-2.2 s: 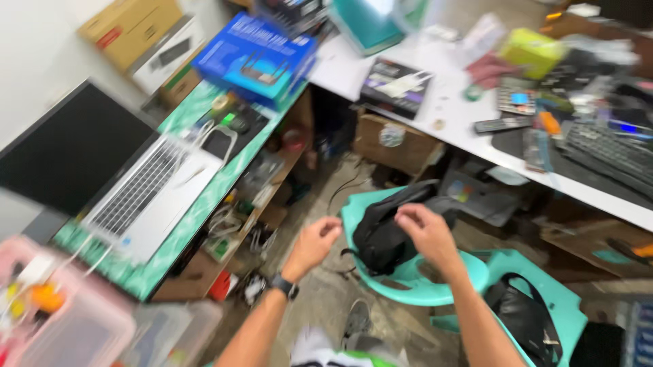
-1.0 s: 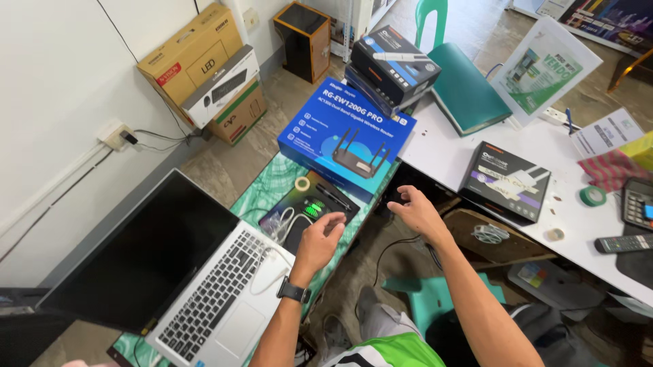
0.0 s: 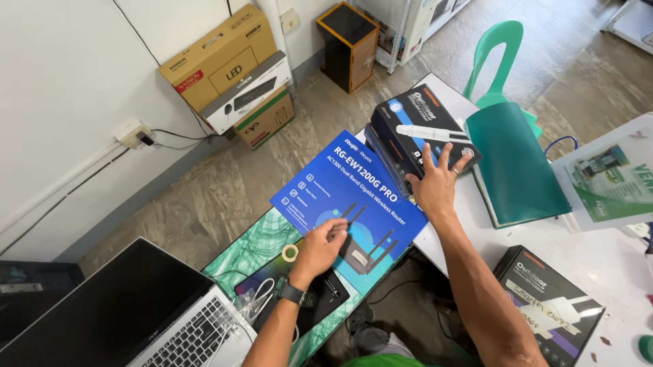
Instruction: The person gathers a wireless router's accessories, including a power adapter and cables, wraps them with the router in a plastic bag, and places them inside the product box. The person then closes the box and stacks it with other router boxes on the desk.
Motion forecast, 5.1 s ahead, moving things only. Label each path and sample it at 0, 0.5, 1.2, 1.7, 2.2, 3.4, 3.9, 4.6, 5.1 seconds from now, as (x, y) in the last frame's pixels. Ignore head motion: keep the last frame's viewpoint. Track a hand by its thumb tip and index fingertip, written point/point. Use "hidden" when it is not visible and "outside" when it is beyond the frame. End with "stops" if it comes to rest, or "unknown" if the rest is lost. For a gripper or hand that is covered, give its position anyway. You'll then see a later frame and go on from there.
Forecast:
black Comfast box with blue stripe: (423, 133) (338, 194) (332, 206) (328, 202) (326, 201) (332, 205) (330, 184) (331, 218) (334, 200)
left hand: (345, 233)/(345, 221) (328, 232)/(294, 205) (322, 211)/(307, 181) (321, 217)/(317, 175) (320, 221)/(316, 177) (317, 220)/(291, 160) (324, 190)/(282, 159) (313, 222)/(264, 195) (316, 222)/(287, 202)
right hand: (406, 177)/(426, 144) (363, 228)/(357, 200) (339, 210)/(336, 190) (334, 216)/(330, 188) (330, 215)/(329, 191) (324, 202)/(327, 184) (329, 183)/(334, 165) (330, 196)/(338, 195) (314, 219)/(325, 215)

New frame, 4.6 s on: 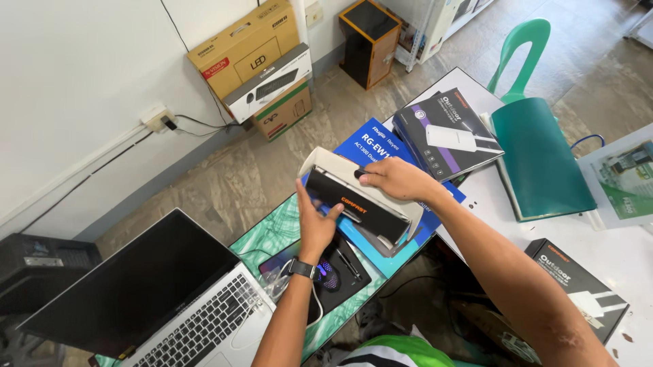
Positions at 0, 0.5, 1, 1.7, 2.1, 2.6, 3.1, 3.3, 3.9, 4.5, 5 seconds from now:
black Comfast box with blue stripe: (359, 202) (361, 185) (358, 191) (368, 189) (369, 195) (368, 198) (369, 195) (369, 194) (364, 196) (361, 195) (364, 191)
left hand: (342, 205)/(295, 177) (342, 207)/(315, 186) (349, 211)/(324, 188) (345, 215)/(324, 191) (347, 214)/(327, 189) (354, 209)/(368, 190) (361, 207)/(369, 189) (329, 193)/(343, 174) (326, 169)/(312, 132) (328, 158)/(321, 129) (324, 148)/(325, 141)
right hand: (362, 178)/(369, 179) (344, 202)/(353, 199) (349, 191)/(357, 190) (413, 107)/(417, 102) (423, 132)/(428, 117) (423, 134)/(428, 123) (428, 135)/(421, 116) (419, 140)/(412, 116) (371, 191)/(362, 157) (373, 181)/(370, 163) (383, 172)/(378, 159)

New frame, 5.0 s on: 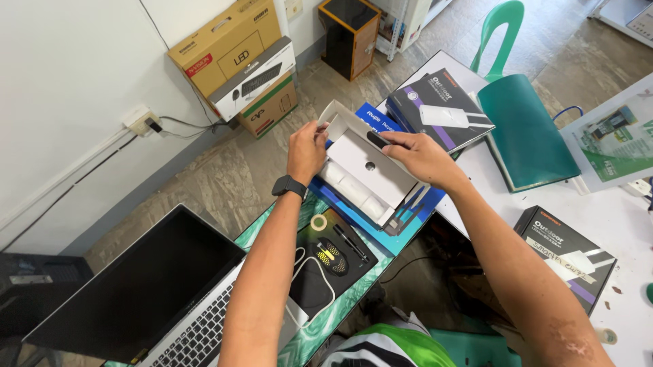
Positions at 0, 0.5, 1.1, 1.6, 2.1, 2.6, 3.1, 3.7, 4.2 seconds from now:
black Comfast box with blue stripe: (367, 171) (362, 177) (363, 177) (363, 173) (363, 180) (369, 177) (375, 166) (377, 156) (377, 152)
left hand: (323, 133)/(325, 126) (297, 167)/(293, 144) (323, 154)/(314, 154) (312, 176)/(295, 147) (301, 183)/(307, 157) (317, 157)/(315, 151) (326, 144)/(320, 138) (326, 141)/(321, 131) (341, 140)/(331, 131)
right hand: (387, 150)/(380, 138) (358, 190)/(351, 173) (364, 179)/(360, 170) (348, 201)/(348, 191) (371, 228)/(368, 201) (405, 217)/(397, 196) (431, 175)/(426, 150) (433, 157)/(425, 135) (425, 169)/(417, 150)

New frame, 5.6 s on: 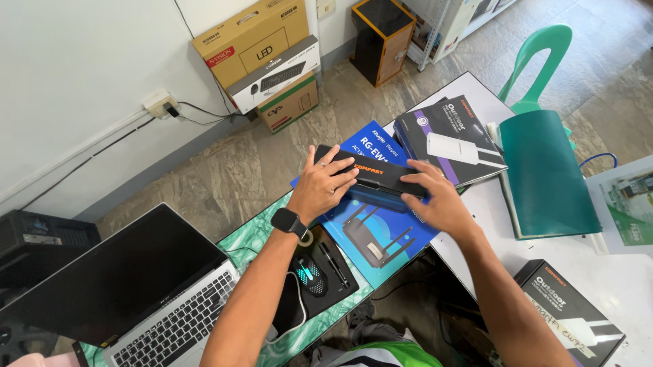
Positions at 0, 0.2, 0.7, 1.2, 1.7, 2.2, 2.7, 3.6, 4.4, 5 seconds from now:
black Comfast box with blue stripe: (371, 175) (364, 172) (357, 173) (349, 173) (228, 268) outside outside outside outside outside
left hand: (353, 183)/(357, 174) (354, 193)/(355, 175) (353, 189)/(355, 174) (297, 173)/(275, 158) (155, 328)/(175, 301) outside outside outside outside outside
right hand: (402, 201)/(401, 177) (381, 204)/(372, 176) (375, 204)/(369, 173) (376, 195)/(369, 159) (260, 289)/(220, 280) outside/(143, 366) outside outside outside outside

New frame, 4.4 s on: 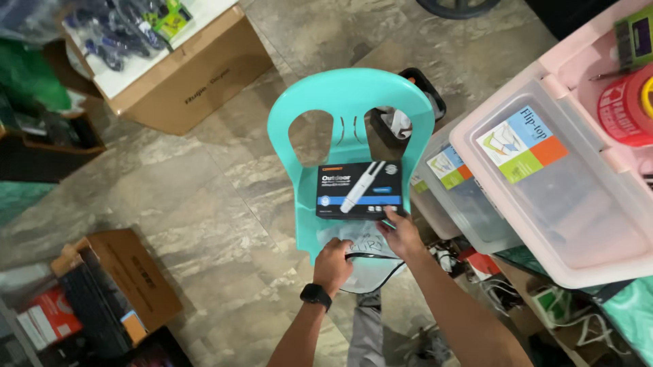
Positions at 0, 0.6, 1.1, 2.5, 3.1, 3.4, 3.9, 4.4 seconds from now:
translucent plastic bag with black zipper edge: (362, 257) (366, 239) (381, 236) (381, 236) (381, 236) (381, 236) hidden hidden
left hand: (347, 258)/(352, 245) (353, 249)/(350, 219) (478, 317)/(488, 300) outside outside outside outside outside
right hand: (387, 204)/(387, 199) (406, 235)/(401, 226) (536, 329)/(527, 313) outside outside outside outside outside

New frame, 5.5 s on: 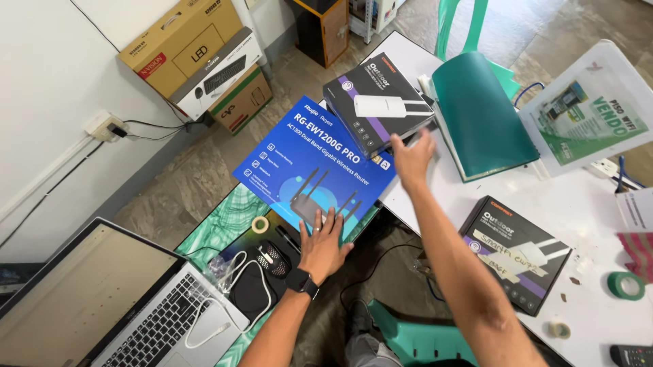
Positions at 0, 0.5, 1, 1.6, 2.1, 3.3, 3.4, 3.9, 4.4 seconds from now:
black Comfast box with purple stripe: (379, 103) (352, 126) (329, 140) (330, 135) (355, 101) (401, 103) stops
black Comfast box with green stripe: hidden (394, 94) (386, 103) (392, 109) (469, 108) (392, 155) (373, 156) (339, 162) (332, 158)
left hand: (351, 246)/(340, 213) (357, 199)/(346, 163) (340, 192)/(329, 170) (331, 183)/(315, 155) (369, 145)/(351, 124) (354, 163)/(336, 122) (338, 164)/(316, 127) (323, 157)/(318, 128) (343, 157)/(344, 127)
right hand: (392, 135)/(423, 127) (371, 147)/(399, 128) (387, 127)/(417, 150) (402, 135)/(401, 144) (473, 133)/(477, 134) (453, 154)/(422, 167) (443, 152)/(408, 175) (369, 170)/(387, 143) (349, 161)/(354, 134)

